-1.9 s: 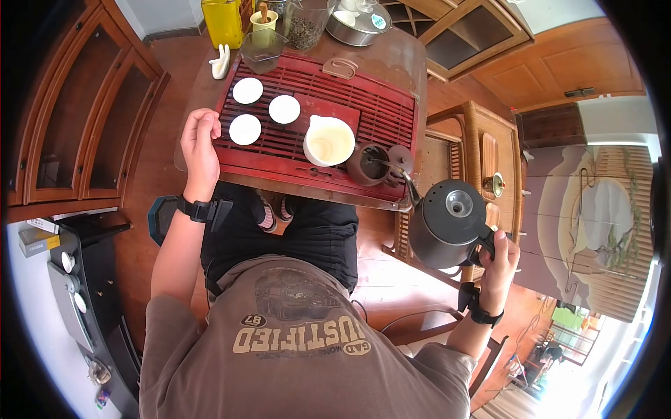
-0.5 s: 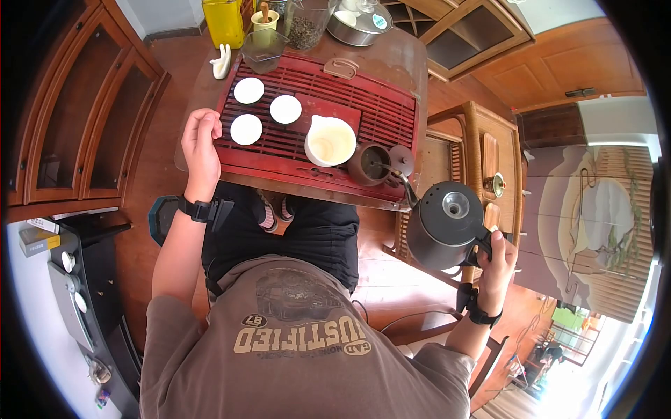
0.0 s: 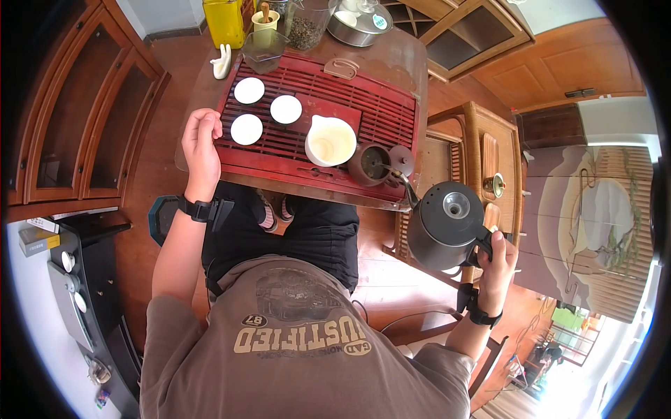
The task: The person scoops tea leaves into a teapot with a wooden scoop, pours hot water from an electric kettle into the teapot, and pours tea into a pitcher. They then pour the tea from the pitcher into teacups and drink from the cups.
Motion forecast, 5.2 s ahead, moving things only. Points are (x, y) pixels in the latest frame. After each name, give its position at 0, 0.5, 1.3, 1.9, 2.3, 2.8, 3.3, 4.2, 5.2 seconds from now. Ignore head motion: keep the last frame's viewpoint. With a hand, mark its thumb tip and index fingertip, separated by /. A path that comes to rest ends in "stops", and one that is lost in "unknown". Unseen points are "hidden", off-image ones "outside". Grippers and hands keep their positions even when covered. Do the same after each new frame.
black gooseneck electric kettle: (446, 225) (446, 226) (451, 213) (481, 117) (451, 71) (429, 62) (423, 65) stops
brown clay teapot lid: (401, 160) (401, 160) (401, 160) (401, 160) (401, 160) (401, 160) (401, 160) (401, 160) (382, 162)
right hand: (500, 228)/(485, 256) (499, 229)/(486, 253) (517, 231)/(495, 253) (539, 145)/(516, 158) (503, 86)/(482, 95) (479, 72)/(457, 80) (463, 76)/(446, 83) (412, 170)/(414, 160) (388, 167)/(394, 159)

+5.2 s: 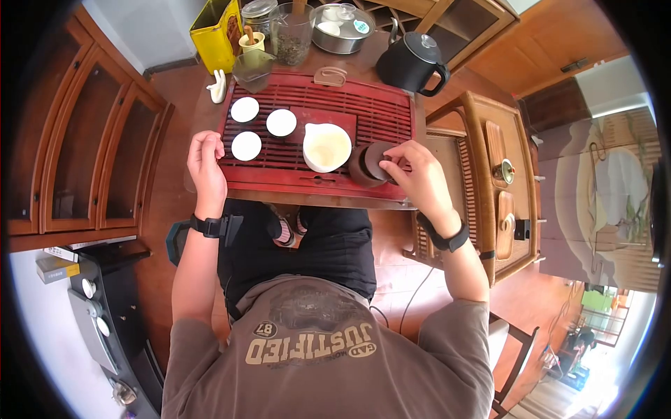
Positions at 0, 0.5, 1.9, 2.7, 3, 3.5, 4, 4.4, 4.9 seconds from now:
black gooseneck electric kettle: (409, 62) (409, 62) (409, 62) (409, 62) (412, 62) (438, 54) (415, 87) (394, 98) (392, 96)
right hand: (385, 164)/(390, 156) (379, 166)/(383, 154) (402, 179)/(399, 195) (451, 72)/(443, 83) (454, 62)/(438, 78) (485, 62)/(464, 75) (483, 83)/(464, 105) (456, 93)/(441, 115) (453, 127)/(450, 126)

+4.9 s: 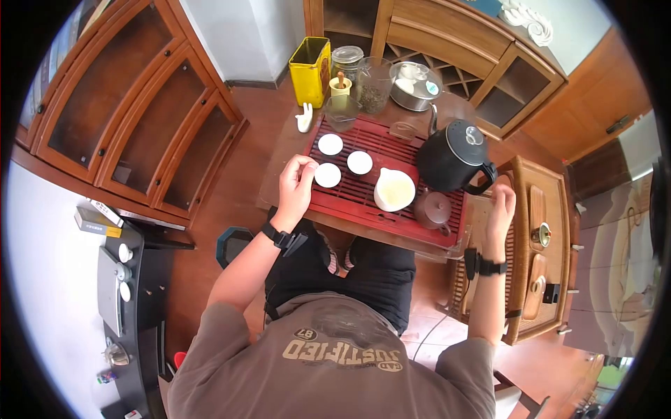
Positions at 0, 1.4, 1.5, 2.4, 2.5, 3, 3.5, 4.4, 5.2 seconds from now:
left hand: (313, 164)/(314, 167) (332, 154)/(331, 134) (331, 153)/(327, 133) (355, 182)/(361, 153) (358, 178)/(367, 149) (355, 170)/(368, 150) (353, 166)/(368, 143) (335, 189)/(329, 162) (365, 208)/(363, 186)
right hand: (498, 188)/(496, 186) (466, 223)/(472, 221) stops

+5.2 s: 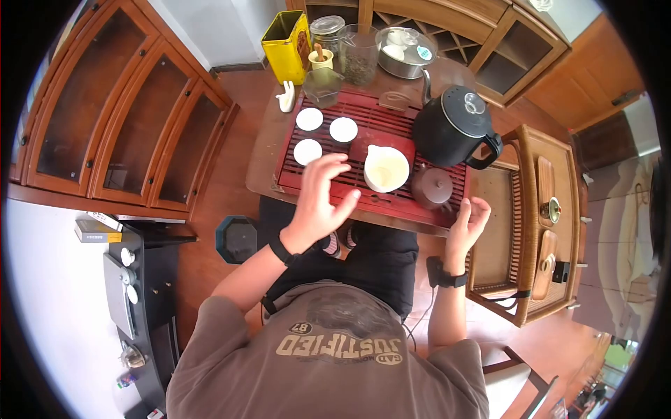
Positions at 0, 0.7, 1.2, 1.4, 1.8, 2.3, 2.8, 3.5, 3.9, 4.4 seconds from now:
brown clay teapot: (431, 186) (431, 186) (431, 189) (430, 189) (431, 189) (431, 191) (432, 191) (453, 188) (444, 181) (430, 179)
brown clay teapot lid: (436, 184) (436, 184) (436, 184) (436, 184) (436, 184) (436, 184) (436, 184) (459, 182) (451, 176) (432, 172)
left hand: (353, 192)/(347, 168) (389, 195)/(363, 145) stops
right hand: (466, 200)/(471, 198) (452, 208)/(451, 209) (442, 211)/(434, 220) (444, 210)/(434, 218) (443, 211)/(433, 217) (443, 211)/(432, 218) (445, 211)/(437, 225) (475, 209)/(469, 228) (473, 200)/(470, 223) (460, 192)/(460, 211)

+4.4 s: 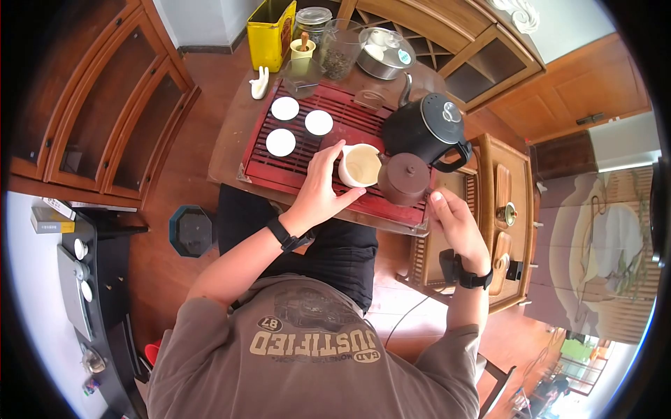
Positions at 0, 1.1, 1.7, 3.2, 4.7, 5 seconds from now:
brown clay teapot: (404, 179) (403, 172) (410, 174) (438, 170) (446, 155) (439, 154)
brown clay teapot lid: (408, 173) (406, 163) (411, 165) (447, 165) (456, 150) (447, 150)
left hand: (360, 192)/(341, 142) (359, 191)/(342, 141) (359, 191)/(342, 141) (348, 188)/(337, 151) (232, 134)/(225, 128) (233, 136)/(226, 129)
right hand: (434, 193)/(432, 211) (436, 180)/(431, 197) (441, 181)/(430, 188) (464, 193)/(452, 209) (474, 177)/(461, 196) (464, 177)/(454, 193)

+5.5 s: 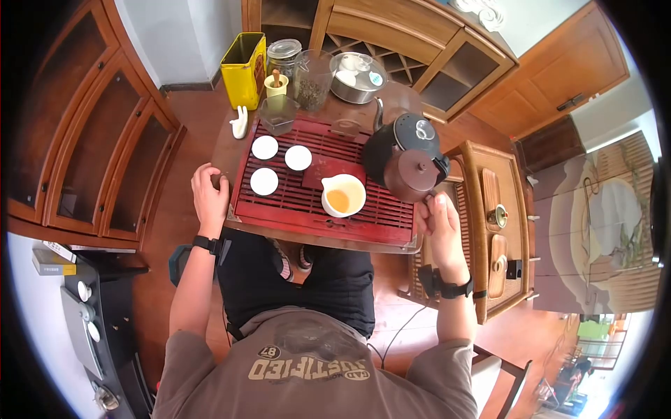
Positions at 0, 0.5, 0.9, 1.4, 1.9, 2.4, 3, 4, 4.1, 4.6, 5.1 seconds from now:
brown clay teapot: (411, 176) (407, 173) (396, 187) (384, 205) (383, 197) (389, 194) (388, 201) (388, 199) (387, 199) (390, 200) (396, 196)
brown clay teapot lid: (417, 170) (414, 167) (402, 181) (386, 198) (383, 190) (389, 185) (386, 196) (386, 194) (386, 195) (388, 194) (393, 190)
right hand: (438, 193)/(428, 210) (436, 193)/(421, 207) (428, 202)/(420, 222) (414, 210)/(413, 229) (413, 198)/(409, 216) (420, 195)/(416, 212) (416, 201)/(413, 214) (417, 198)/(418, 217) (415, 199)/(412, 211) (417, 201)/(408, 200) (424, 198)/(419, 212)

